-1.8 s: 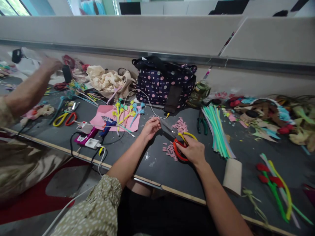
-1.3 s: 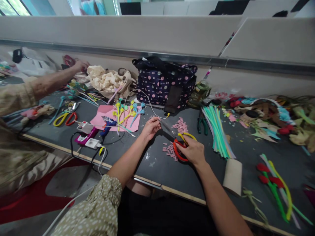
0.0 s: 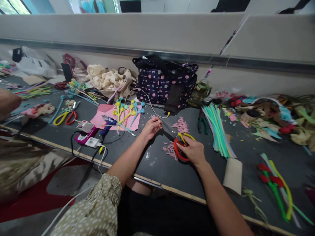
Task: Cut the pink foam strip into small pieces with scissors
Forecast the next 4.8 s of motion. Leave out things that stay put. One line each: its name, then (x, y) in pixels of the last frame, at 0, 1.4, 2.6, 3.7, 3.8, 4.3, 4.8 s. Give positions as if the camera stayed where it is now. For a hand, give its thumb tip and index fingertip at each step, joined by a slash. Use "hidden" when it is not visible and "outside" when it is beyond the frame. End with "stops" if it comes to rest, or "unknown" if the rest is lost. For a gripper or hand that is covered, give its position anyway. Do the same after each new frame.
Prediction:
red and yellow handled scissors: (177, 137) (180, 135) (183, 133) (194, 130) (195, 130) (199, 128) (200, 128)
left hand: (162, 121)/(159, 120) (155, 118)/(154, 118) (156, 118)/(153, 118) (175, 155)/(182, 149) (175, 158)/(182, 154) (177, 150)/(183, 145) (172, 137)/(174, 130)
right hand: (178, 142)/(179, 138) (181, 139)/(186, 135) (184, 137)/(189, 135) (193, 133)/(194, 133) (193, 133)/(194, 133) (196, 130)/(195, 133) (196, 130)/(196, 132)

